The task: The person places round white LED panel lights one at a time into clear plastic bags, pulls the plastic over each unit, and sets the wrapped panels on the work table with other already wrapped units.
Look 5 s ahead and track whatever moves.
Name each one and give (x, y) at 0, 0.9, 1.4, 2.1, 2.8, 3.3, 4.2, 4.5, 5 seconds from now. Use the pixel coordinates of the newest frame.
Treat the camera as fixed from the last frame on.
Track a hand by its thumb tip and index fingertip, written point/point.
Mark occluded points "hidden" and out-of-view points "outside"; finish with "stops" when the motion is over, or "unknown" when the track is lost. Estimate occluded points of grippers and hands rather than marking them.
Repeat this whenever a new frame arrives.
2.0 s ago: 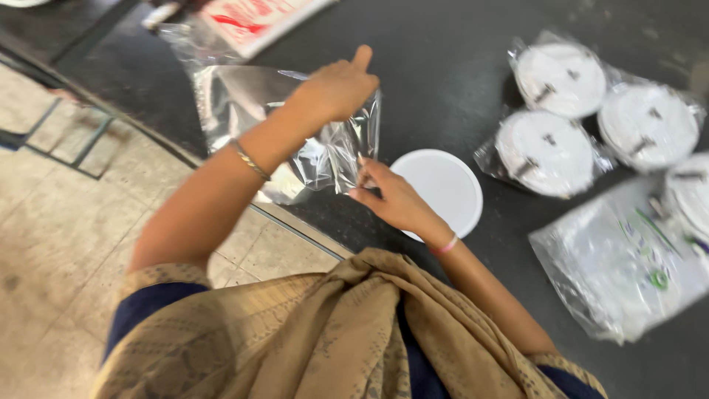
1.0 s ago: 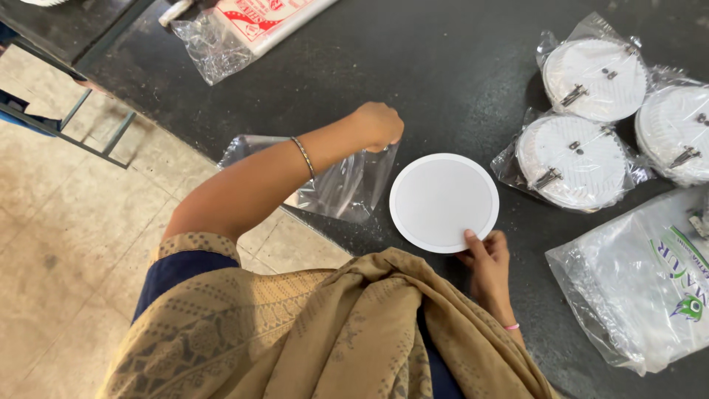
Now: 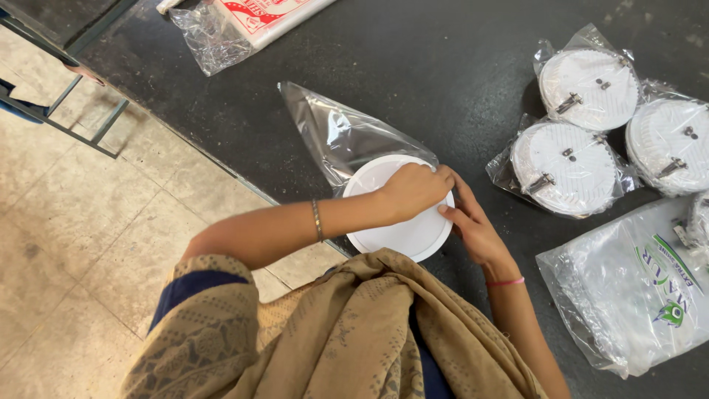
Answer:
round white LED panel light: (399, 209) (426, 180) (409, 166) (376, 177) (404, 162) (401, 152) (389, 163) stops
clear plastic bag: (360, 150) (412, 125) (385, 136) (339, 165) (412, 174) (411, 178) (414, 183) (419, 191) (431, 168)
left hand: (430, 193)/(438, 182) (378, 216)/(377, 207) (387, 227)/(380, 210) (409, 168)/(392, 126) (480, 235)/(485, 217) (395, 258)/(412, 212) (439, 197)/(462, 172) (436, 177)/(454, 155) (427, 142)/(425, 131)
right hand: (441, 209)/(446, 173) (464, 201)/(468, 182) (438, 196)/(439, 188) (404, 200)/(404, 187) (435, 194)/(438, 181) (430, 177)/(429, 170) (430, 211)/(449, 191) (440, 251)/(488, 220) (466, 242)/(466, 234)

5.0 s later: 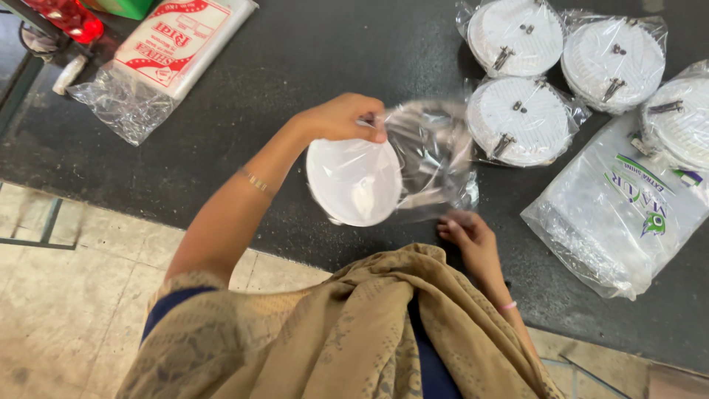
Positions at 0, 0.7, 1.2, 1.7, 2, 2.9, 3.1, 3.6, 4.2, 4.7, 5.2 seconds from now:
round white LED panel light: (353, 177) (385, 225) (388, 235) (394, 236) (387, 240) (391, 239) (389, 239) (390, 236) (374, 232) (401, 213) (409, 77)
clear plastic bag: (395, 163) (389, 192) (389, 204) (398, 221) (400, 224) (396, 231) (394, 232) (393, 230) (375, 229) (402, 212) (408, 79)
left hand: (383, 139)/(376, 128) (360, 194)/(355, 194) (364, 207)/(357, 204) (391, 202)/(395, 180) (423, 249)/(403, 172) (393, 212)/(404, 206) (404, 205)/(409, 193) (393, 215)/(397, 204) (396, 201)/(383, 186) (368, 172)/(352, 147) (320, 215)/(308, 199)
right hand: (452, 220)/(449, 212) (408, 187)/(394, 180) (402, 201)/(389, 195) (407, 202)/(394, 189) (408, 203)/(398, 193) (407, 206)/(390, 188) (405, 206)/(390, 191) (404, 194)/(397, 198) (395, 216)/(397, 184) (435, 189)/(440, 174) (427, 99)/(423, 94)

